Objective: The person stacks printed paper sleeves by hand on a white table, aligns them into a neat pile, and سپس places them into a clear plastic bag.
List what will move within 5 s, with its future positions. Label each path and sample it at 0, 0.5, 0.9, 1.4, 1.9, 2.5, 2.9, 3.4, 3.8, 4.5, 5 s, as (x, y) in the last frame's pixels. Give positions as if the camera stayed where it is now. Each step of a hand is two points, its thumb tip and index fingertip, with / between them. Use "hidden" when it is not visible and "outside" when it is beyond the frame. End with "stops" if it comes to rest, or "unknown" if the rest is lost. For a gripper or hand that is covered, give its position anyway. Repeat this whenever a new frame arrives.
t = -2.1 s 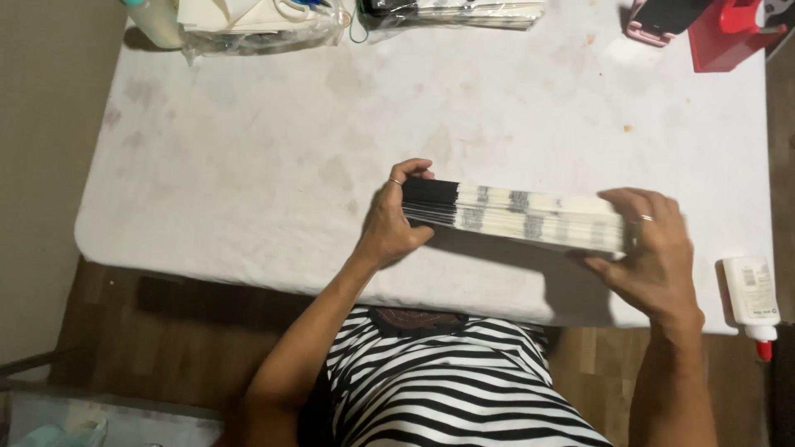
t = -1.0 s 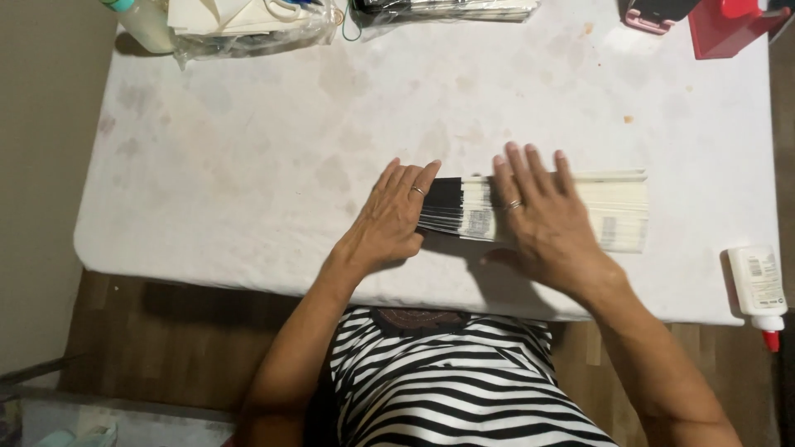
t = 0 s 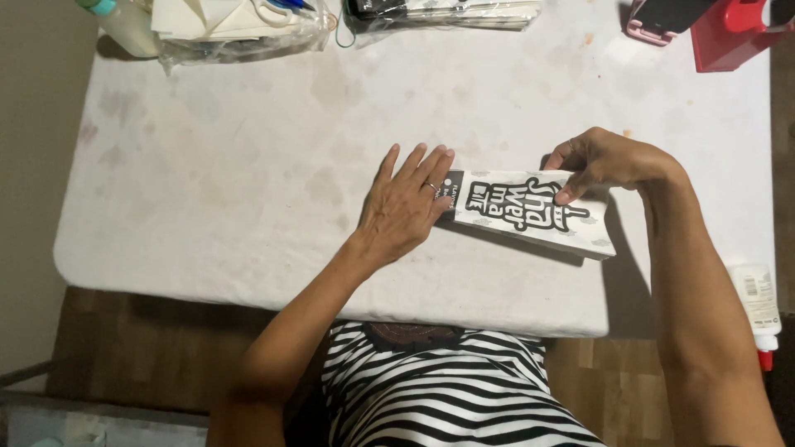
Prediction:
clear plastic bag of printed sleeves: (442, 12) (442, 12) (442, 12) (442, 12) outside outside outside (240, 220) (258, 223) (256, 229) (230, 233)
left hand: (450, 198)/(451, 153) (450, 196)/(447, 159) (448, 193)/(448, 153) (464, 213)/(438, 138) (402, 35)/outside (409, 31)/outside (486, 88)/(440, 42) (185, 239)/(109, 201) (232, 242)/(173, 209) (138, 215)/(142, 218) (60, 233)/(90, 238)
right hand: (560, 203)/(548, 181) (432, 212)/(442, 153) (486, 207)/(500, 156) (514, 225)/(552, 159) (553, 226)/(588, 152) (573, 131)/(591, 82) (465, 28)/(488, 16) (291, 200)/(275, 197) (342, 250)/(327, 175) (328, 253)/(325, 130) (319, 204)/(303, 202)

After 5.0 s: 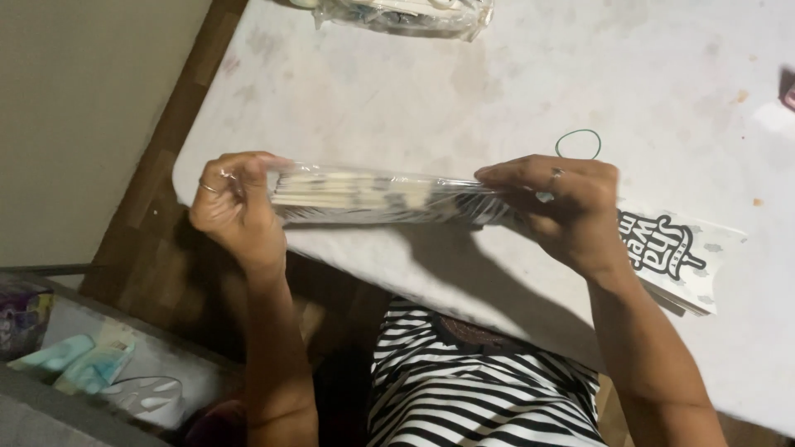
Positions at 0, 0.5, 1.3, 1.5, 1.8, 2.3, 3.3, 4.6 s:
stack of printed paper sleeves: (646, 248) (646, 248) (646, 248) (646, 248) (646, 248) (646, 248) (638, 239) (620, 253)
clear plastic bag of printed sleeves: (388, 196) (378, 201) (377, 198) (372, 199) (375, 199) (364, 197) (396, 207) (401, 204)
left hand: (255, 155)/(267, 167) (340, 219)/(300, 172) (319, 183)/(296, 169) (320, 192)/(287, 174) (319, 194)/(294, 175) (313, 177)/(297, 176) (375, 137)/(366, 96) (572, 238)/(578, 202)
right hand: (489, 192)/(482, 186) (482, 209)/(502, 140) (424, 252)/(510, 154) (415, 258)/(498, 159) (419, 235)/(483, 154) (438, 230)/(464, 193) (750, 240)/(773, 213) (717, 275)/(706, 249)

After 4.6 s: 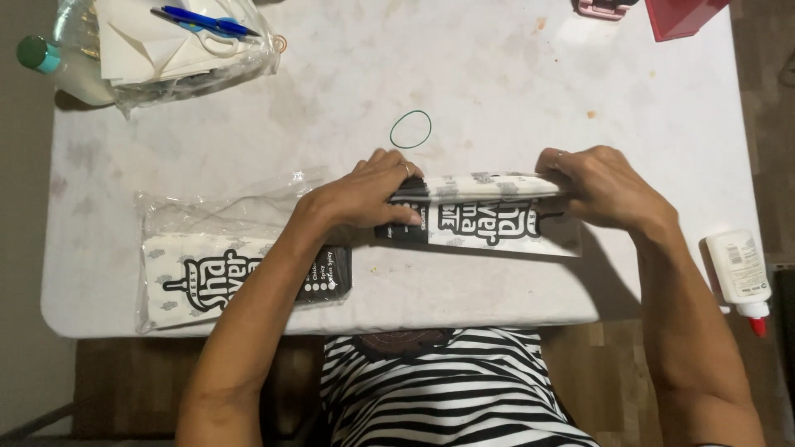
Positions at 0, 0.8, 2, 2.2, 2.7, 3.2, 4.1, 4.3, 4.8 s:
stack of printed paper sleeves: (487, 211) (511, 211) (507, 212) (515, 216) (508, 210) (517, 215) (526, 224) (534, 217) (528, 210)
left hand: (419, 222)/(420, 184) (440, 240)/(439, 187) (468, 206)/(456, 161) (467, 205)/(459, 163) (466, 204)/(459, 156) (460, 216)/(443, 174) (433, 247)/(417, 186) (432, 243)/(428, 190) (408, 236)/(384, 181)
right hand: (568, 200)/(549, 180) (528, 203)/(507, 153) (523, 210)/(498, 157) (453, 245)/(462, 175) (525, 223)/(537, 162) (551, 224)/(551, 175) (558, 271)/(601, 179) (582, 243)/(600, 197) (608, 205)/(618, 192)

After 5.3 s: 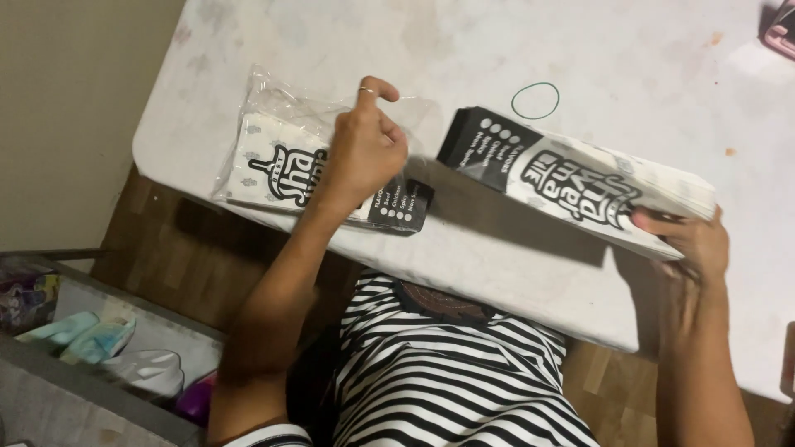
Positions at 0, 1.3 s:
stack of printed paper sleeves: (578, 180) (434, 146)
left hand: (392, 138)/(397, 103) (451, 125)/(451, 109)
right hand: (633, 210)/(675, 202) (487, 177)/(496, 155)

